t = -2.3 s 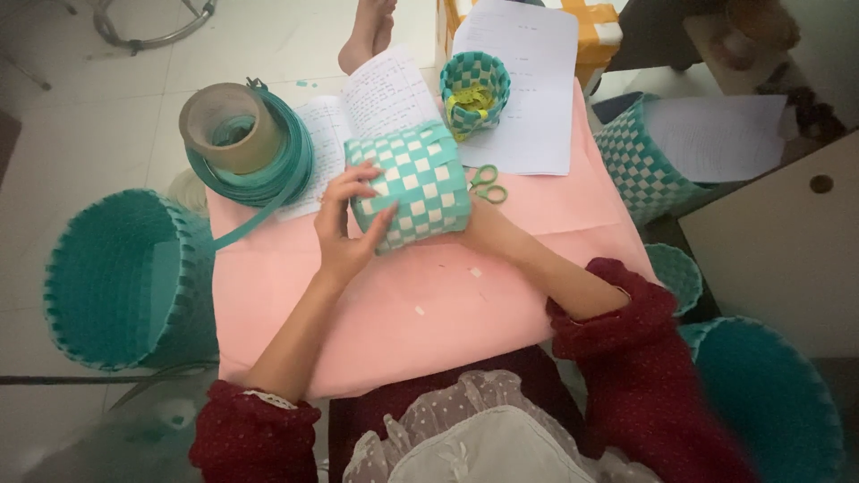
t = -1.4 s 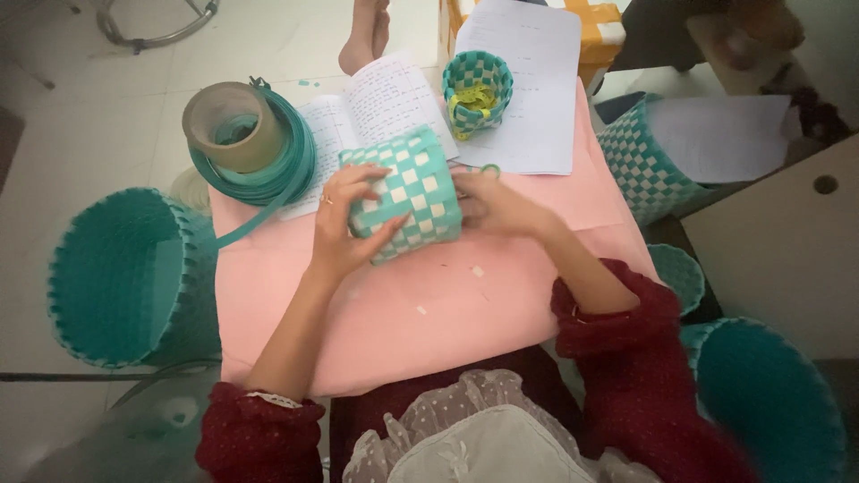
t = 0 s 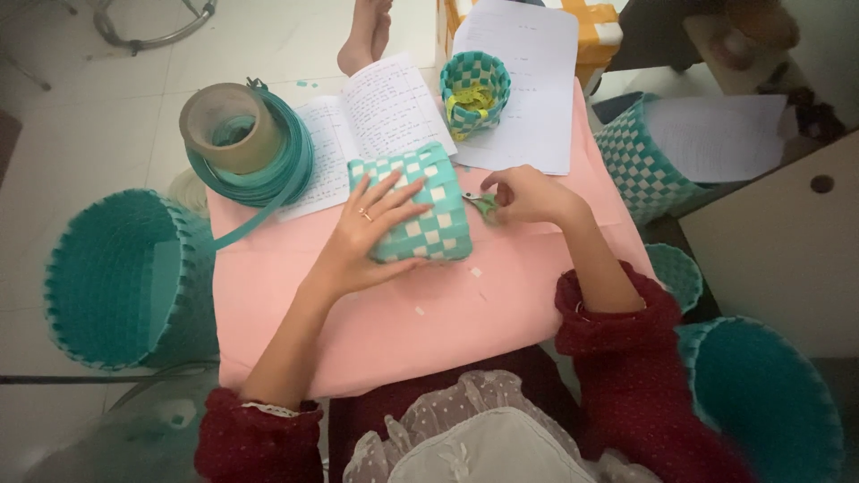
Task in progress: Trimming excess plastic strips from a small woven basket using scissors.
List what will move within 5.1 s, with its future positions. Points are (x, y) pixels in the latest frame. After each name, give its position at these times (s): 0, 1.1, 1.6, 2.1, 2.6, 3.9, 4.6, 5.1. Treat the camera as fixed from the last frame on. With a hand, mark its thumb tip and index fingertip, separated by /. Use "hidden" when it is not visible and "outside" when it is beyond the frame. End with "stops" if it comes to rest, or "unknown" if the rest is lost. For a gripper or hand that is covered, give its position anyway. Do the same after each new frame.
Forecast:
green-handled scissors: (482, 204) (493, 169) (494, 175) (491, 176) (492, 163) (505, 252) stops
left hand: (430, 260)/(430, 205) (437, 251)/(427, 232) (437, 247)/(426, 223) (437, 245)/(418, 231) (421, 248)/(426, 228) (477, 264)/(461, 173) (483, 259)/(462, 171) (485, 257)/(459, 171)
right hand: (501, 220)/(485, 194) (517, 191)/(506, 164) (514, 195)/(503, 168) (513, 194)/(501, 169) (508, 187)/(498, 157) (508, 281)/(507, 240) (511, 281)/(508, 241) (502, 270)/(504, 239)

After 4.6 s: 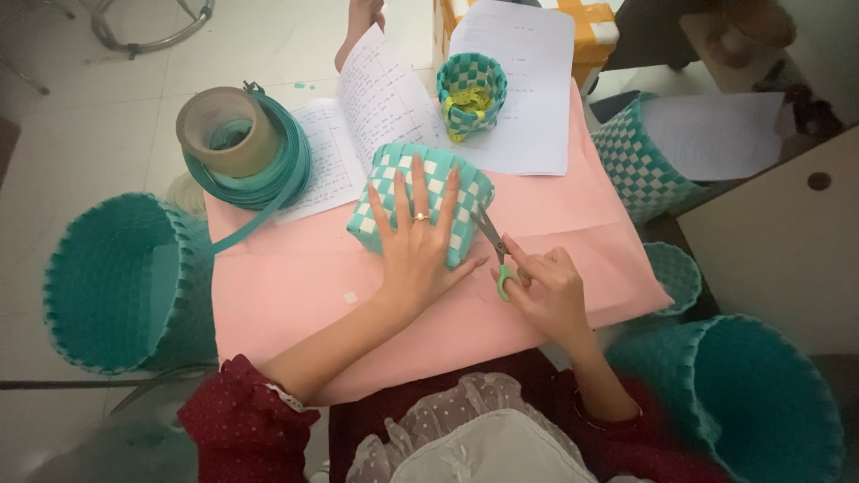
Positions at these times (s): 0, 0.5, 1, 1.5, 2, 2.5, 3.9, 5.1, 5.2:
green-handled scissors: (501, 252) (498, 251) (498, 249) (496, 250) (496, 250) (498, 250) (482, 247) (527, 217) (525, 218)
left hand: (479, 258)/(457, 171) (481, 257)/(454, 171) (491, 259)/(452, 170) (485, 258)/(450, 170) (469, 236)/(486, 195) (470, 223)/(474, 207) (469, 206)/(455, 213) (352, 182)/(341, 188) (327, 178)/(338, 198)
right hand: (507, 280)/(503, 240) (498, 269)/(500, 238) (501, 274)/(506, 239) (501, 267)/(499, 237) (495, 266)/(501, 236) (493, 267)/(500, 236) (480, 257)/(479, 227) (537, 247)/(535, 214) (536, 248)/(527, 226)

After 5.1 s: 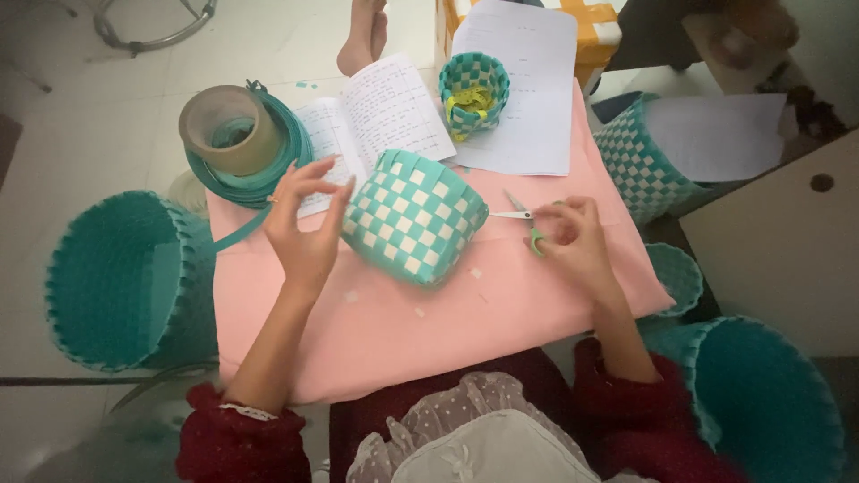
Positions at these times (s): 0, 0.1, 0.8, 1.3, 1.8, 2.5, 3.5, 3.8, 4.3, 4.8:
teal and white checkered woven basket: (413, 217) (413, 217) (398, 221) (381, 170) (391, 179) (370, 166) (380, 179) (383, 183) (378, 180) (372, 175)
left hand: (352, 181)/(340, 187) (326, 177)/(337, 197) (316, 182)/(322, 170) (329, 230)/(307, 146) (402, 239)/(355, 169) (392, 227)/(311, 153) (386, 235)/(335, 160) (379, 258)/(338, 165) (377, 253)/(336, 177) (361, 227)/(330, 169)
right hand: (538, 246)/(536, 214) (537, 247)/(528, 225) (460, 201)/(448, 215) (451, 117)/(431, 143) (451, 141)/(426, 155) (401, 98)/(397, 137) (428, 186)/(423, 198) (433, 185)/(430, 204) (437, 203)/(453, 226) (432, 197)/(444, 219)

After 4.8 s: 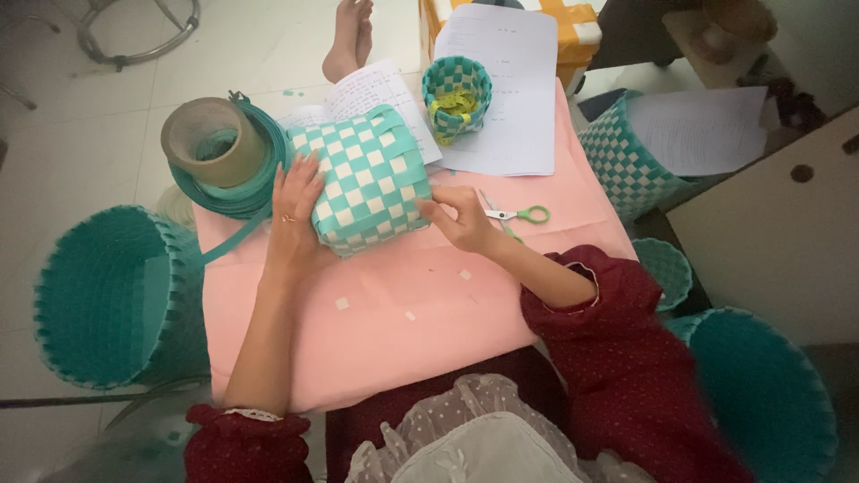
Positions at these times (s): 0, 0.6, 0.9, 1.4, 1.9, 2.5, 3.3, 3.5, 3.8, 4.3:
left hand: (353, 231)/(321, 174) (360, 243)/(324, 174) (363, 238)/(326, 176) (369, 230)/(330, 173) (380, 238)/(329, 162) stops
right hand: (421, 199)/(434, 221) (416, 200)/(427, 221) (417, 202)/(422, 217) (417, 203)/(412, 209) (414, 198)/(411, 205) (419, 182)/(428, 211) stops

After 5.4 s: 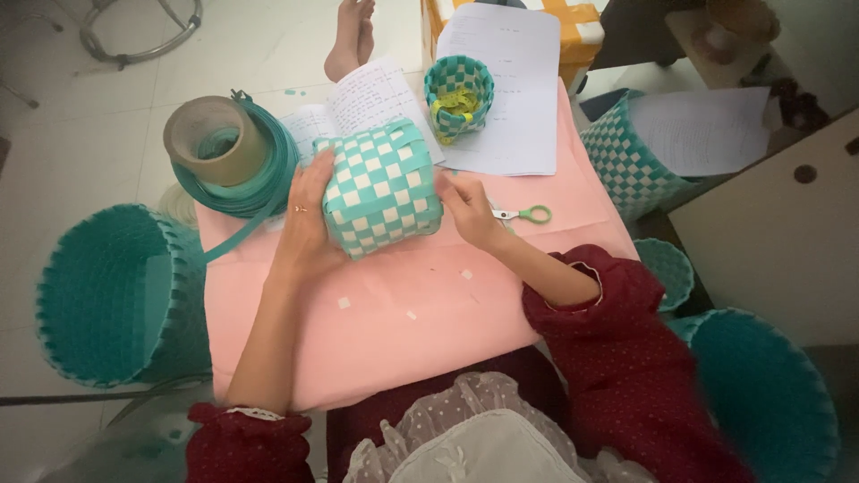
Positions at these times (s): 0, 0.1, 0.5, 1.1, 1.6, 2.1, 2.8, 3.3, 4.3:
teal and white checkered woven basket: (380, 188) (380, 187) (379, 185) (386, 185) (391, 180) (390, 177) (389, 176) (388, 176) (339, 182)
left hand: (382, 238)/(332, 162) (383, 235)/(333, 162) (385, 236)/(335, 162) (385, 239)/(347, 186) (394, 234)/(364, 212) (390, 232)/(361, 213) (392, 232)/(362, 228) (388, 228)/(364, 229) (371, 233)/(363, 247)
right hand: (442, 177)/(442, 210) (441, 173)/(441, 208) (427, 179)/(425, 196) (435, 176)/(433, 195) (423, 198)/(427, 209) (420, 197)/(427, 208) (422, 197)/(426, 207) (423, 197)/(427, 204) (406, 200)/(414, 172)

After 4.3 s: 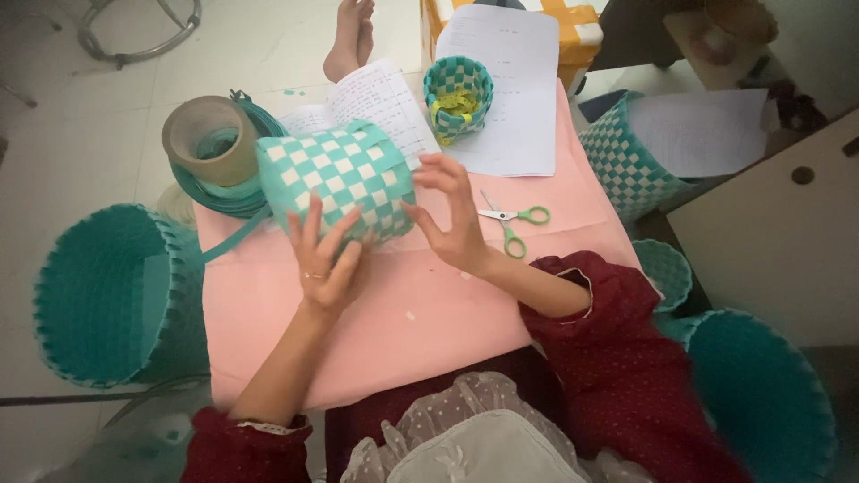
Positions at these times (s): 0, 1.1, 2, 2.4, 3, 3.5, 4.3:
teal and white checkered woven basket: (338, 182) (371, 191) (378, 197) (382, 200) (384, 200) (383, 198) (388, 203)
left hand: (370, 233)/(362, 247) (392, 275)/(379, 205) (398, 257)/(370, 197) (402, 256)/(372, 194) (402, 255)/(373, 191) (408, 251)/(376, 191) (412, 260)/(394, 204)
right hand: (405, 200)/(414, 173) (409, 201)/(411, 213) (401, 208)/(408, 195) (405, 204)/(413, 204) (406, 210)/(408, 208) (410, 196)/(412, 197) (411, 203)/(428, 214)

